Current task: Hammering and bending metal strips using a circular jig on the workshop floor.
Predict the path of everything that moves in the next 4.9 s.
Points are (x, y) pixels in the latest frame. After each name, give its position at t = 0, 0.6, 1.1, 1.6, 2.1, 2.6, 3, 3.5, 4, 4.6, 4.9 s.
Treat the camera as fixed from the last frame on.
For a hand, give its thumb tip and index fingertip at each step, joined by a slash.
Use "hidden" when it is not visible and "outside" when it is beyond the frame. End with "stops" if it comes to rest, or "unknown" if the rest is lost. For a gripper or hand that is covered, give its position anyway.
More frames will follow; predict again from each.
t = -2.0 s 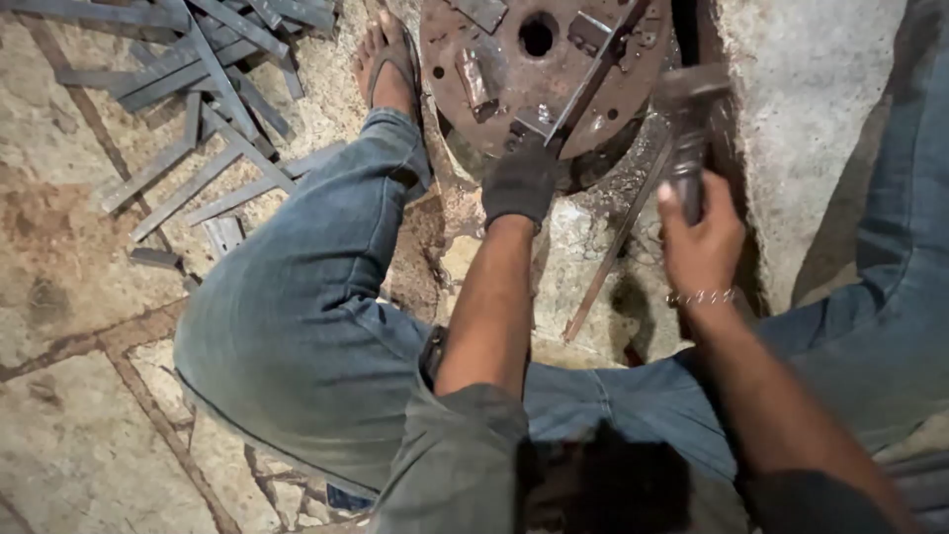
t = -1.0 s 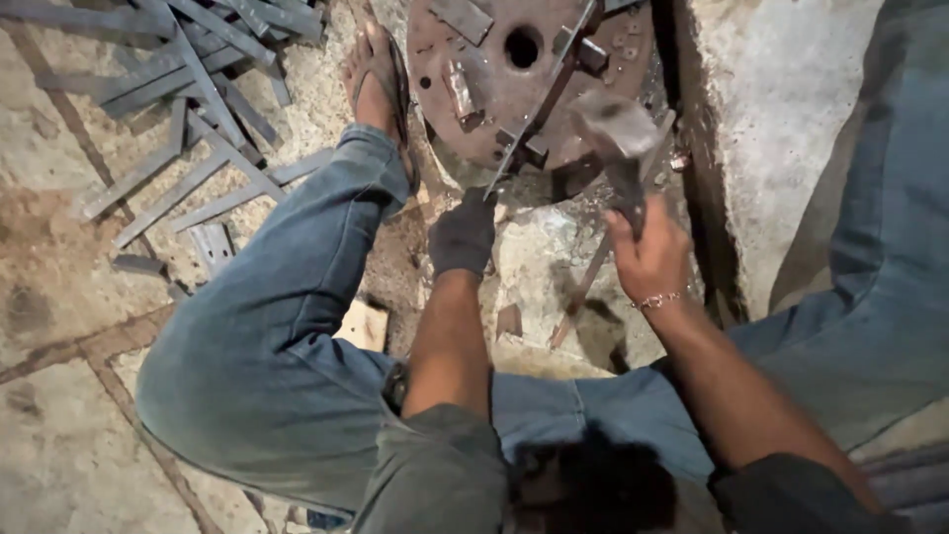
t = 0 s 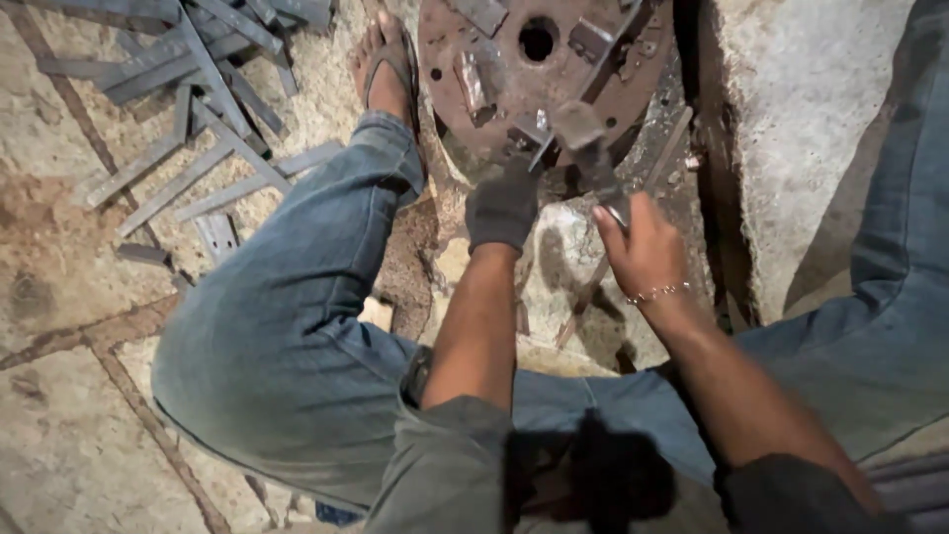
steel hammer: (596, 163) (641, 171) (613, 161) (610, 188) (586, 191) (604, 256) (619, 257) (594, 238) (552, 239) (566, 234) (556, 221)
flat blue-gray metal strip: (590, 82) (571, 86) (570, 84) (578, 75) (587, 18) (568, 82) (566, 113) (571, 65) (568, 72) (562, 77) (568, 81)
left hand: (530, 165)/(521, 162) (511, 188)/(499, 191) (526, 159)/(513, 156) (533, 151)/(519, 156) (512, 165)/(499, 166) (486, 206)/(475, 208) (487, 230)/(474, 228) (503, 188)/(495, 183) (515, 177)/(511, 181) (520, 177)/(516, 178) (504, 190)/(504, 192)
right hand: (599, 209)/(624, 206) (614, 212)/(637, 204) (603, 202)/(628, 206) (599, 226)/(632, 222) (581, 218)/(606, 204) (566, 238)/(589, 218) (582, 254)/(611, 230) (574, 249)/(598, 234) (564, 251)/(590, 245) (581, 241)/(605, 232) (578, 231)/(605, 231)

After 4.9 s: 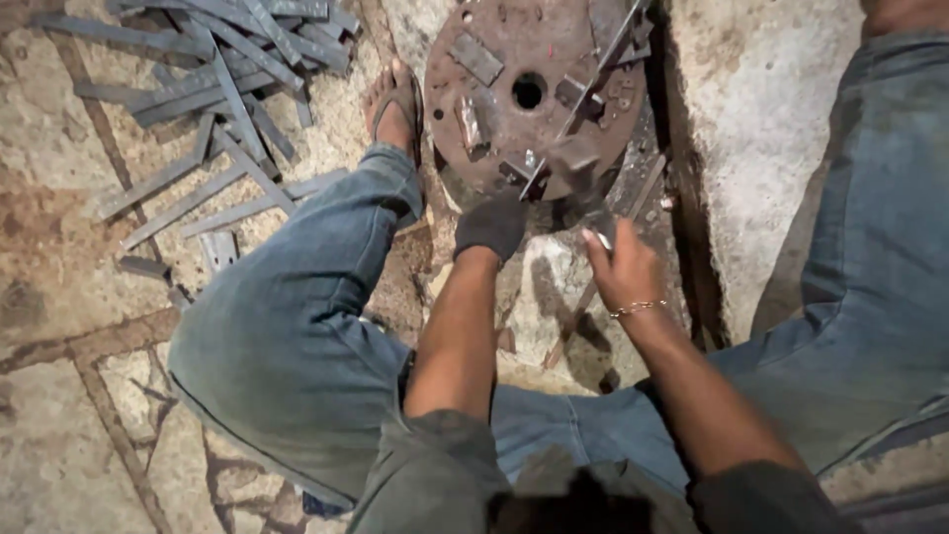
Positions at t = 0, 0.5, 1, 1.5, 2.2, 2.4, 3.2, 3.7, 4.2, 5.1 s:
steel hammer: (586, 199) (615, 188) (641, 168) (687, 153) (809, 199) stops
flat blue-gray metal strip: (580, 104) (565, 126) (558, 138) (573, 138) (640, 171) (642, 202) (749, 152) (764, 200) (734, 246) (714, 229)
long rusty metal bar: (592, 288) (592, 288) (592, 288) (592, 288) (592, 288) (592, 288) (592, 288) (592, 288) (617, 280) (743, 215)
left hand: (518, 199)/(517, 203) (505, 231)/(498, 231) (498, 234)/(487, 241) (495, 231)/(486, 232) (626, 281)/(603, 294) (640, 317)/(619, 319) (685, 207)/(674, 202) (686, 253)/(678, 229) (617, 283)/(596, 279) (715, 178)/(707, 159)
right hand: (588, 235)/(612, 238) (600, 240)/(622, 236) (613, 220)/(634, 216) (652, 203)/(675, 205) (653, 209)/(675, 192) (618, 227)/(616, 234) (697, 225)/(718, 202) (740, 208)/(748, 212) (739, 230)/(734, 223) (724, 216)/(724, 195)

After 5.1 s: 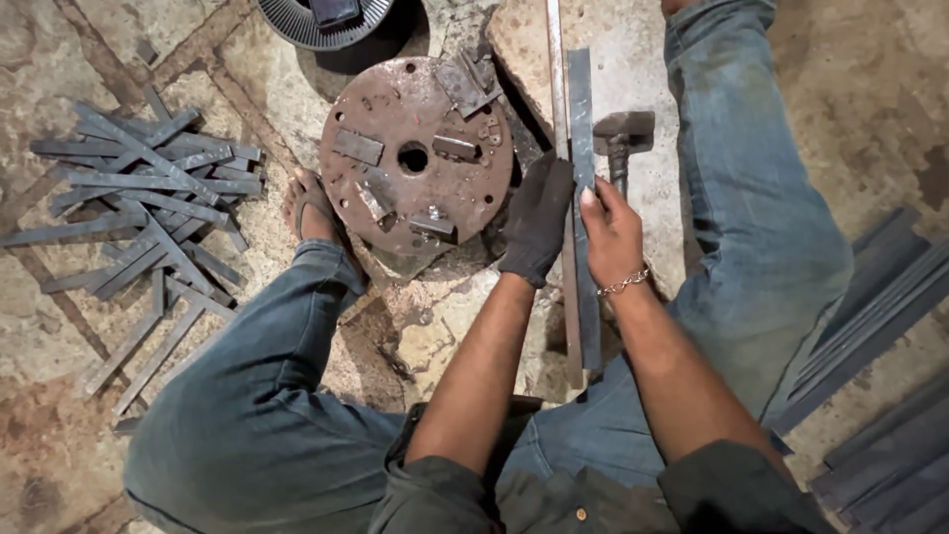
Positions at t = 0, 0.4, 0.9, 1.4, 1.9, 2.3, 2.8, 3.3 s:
flat blue-gray metal strip: (586, 208) (586, 203) (585, 190) (586, 190) (581, 184) (580, 187) (573, 172) (514, 215)
long rusty metal bar: (565, 190) (567, 185) (567, 184) (567, 185) (562, 183) (561, 184) (532, 228) (548, 312)
left hand: (563, 167)/(560, 153) (564, 164)/(560, 155) (558, 166)/(559, 151) (559, 163)/(555, 149) (555, 155)/(550, 142) (553, 158)/(548, 145) (539, 224)/(530, 225) (550, 269)/(550, 270)
right hand: (585, 194)/(584, 177) (585, 190)/(582, 177) (584, 191)/(580, 178) (584, 187)/(578, 172) (579, 179)/(575, 165) (578, 180)/(573, 165) (569, 180)/(575, 169) (532, 228)/(522, 210)

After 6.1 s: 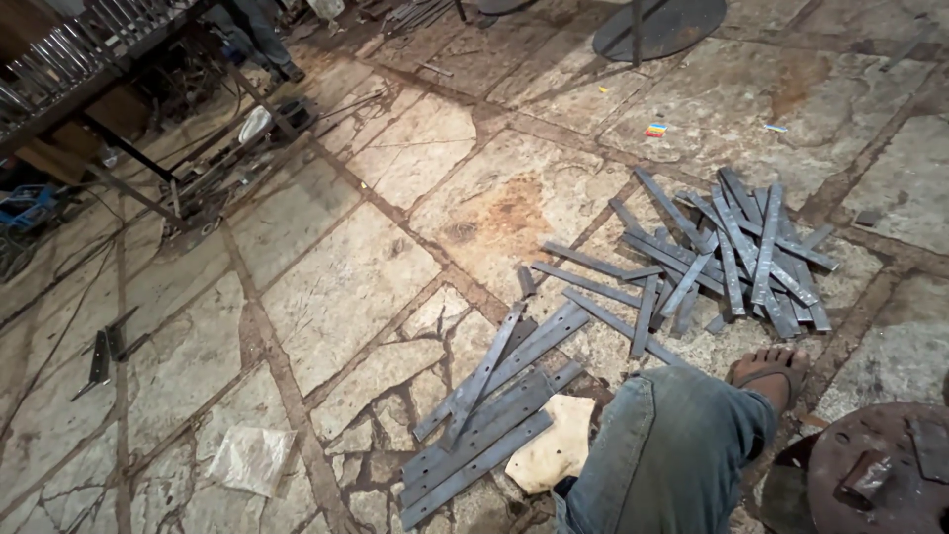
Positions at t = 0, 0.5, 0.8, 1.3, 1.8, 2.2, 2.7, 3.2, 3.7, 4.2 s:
left hand: (800, 366)/(794, 357) (806, 373)/(798, 365) (799, 391)/(795, 375) (823, 519)/(805, 510) outside (836, 531)/(825, 526) (817, 527)/(806, 522) (797, 525)/(775, 514) (834, 524)/(818, 517) (813, 531)/(797, 524)

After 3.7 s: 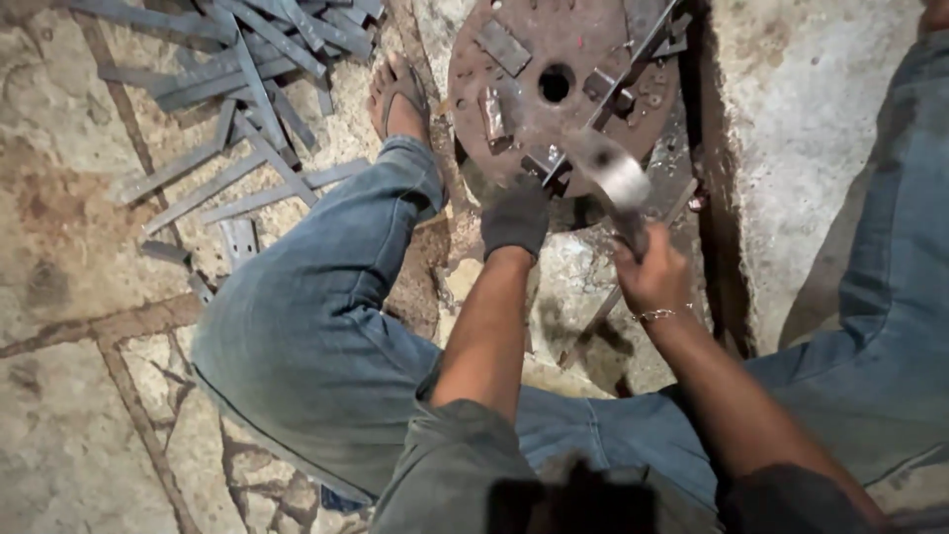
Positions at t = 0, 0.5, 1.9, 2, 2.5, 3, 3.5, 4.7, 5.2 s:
steel hammer: (620, 196) (644, 181) (676, 177) (645, 177) (599, 197) (601, 204) (610, 210) (921, 183) (921, 183)
flat blue-gray metal strip: (608, 98) (614, 112) (601, 108) (603, 106) (608, 103) (612, 104) (620, 76) (647, 161) (750, 241)
left hand: (538, 193)/(531, 195) (535, 212)/(528, 214) (532, 201)/(525, 202) (537, 197)/(528, 201) (534, 191)/(525, 190) (537, 192)/(535, 196) (546, 185)/(533, 175) (684, 237)/(701, 262) (788, 240)/(833, 294)
right hand: (616, 242)/(639, 233) (627, 230)/(653, 225) (632, 234)/(655, 225) (624, 230)/(648, 223) (609, 244)/(633, 233) (608, 246)/(633, 238) (604, 234)/(632, 227) (679, 208)/(705, 162) (778, 184)/(802, 181)

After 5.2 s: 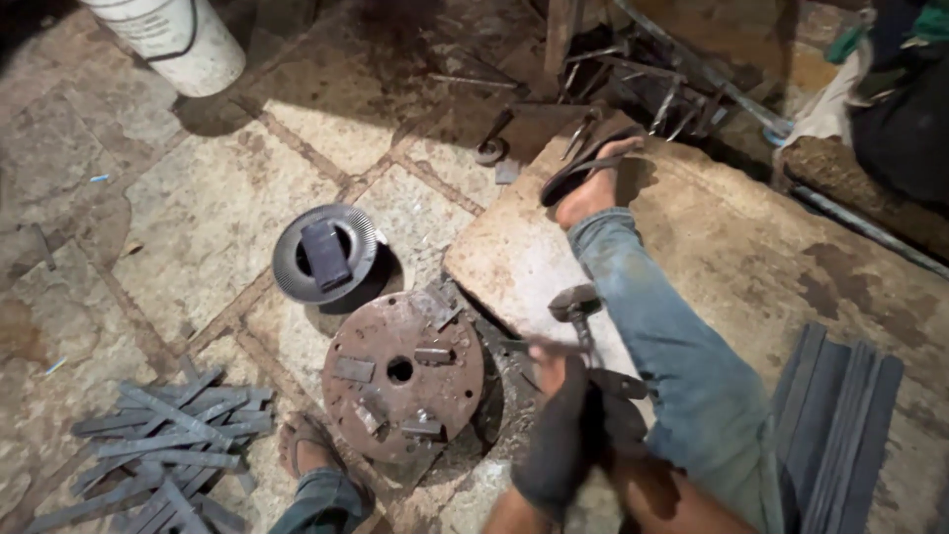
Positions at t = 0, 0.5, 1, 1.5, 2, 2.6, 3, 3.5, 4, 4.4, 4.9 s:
flat blue-gray metal strip: (571, 368) (618, 346) (602, 339) (604, 342) (565, 360) (559, 355) (556, 343) (554, 336) (550, 335) (544, 320) (477, 363)
long rusty metal bar: (497, 444) (497, 444) (552, 428) (520, 357) (507, 341) (507, 325) (501, 317) (497, 306) (498, 306) (496, 353) (510, 405)
left hand: (554, 358)/(605, 376) (543, 401)/(532, 414) (560, 426)/(548, 429) (563, 340)/(558, 333) (519, 307)/(527, 304) (517, 309)/(527, 307) (517, 302)/(528, 301) (515, 295)/(528, 299) (508, 294)/(524, 300) (520, 348)/(513, 357) (541, 395)/(541, 401)
right hand: (578, 325)/(594, 317) (622, 311)/(608, 304) (597, 328)/(600, 306) (599, 335)/(603, 315) (559, 348)/(559, 328) (553, 347)/(555, 327) (553, 338)/(551, 320) (553, 337)/(550, 317) (547, 335)/(545, 315) (543, 331)/(549, 311) (513, 376)/(499, 359)

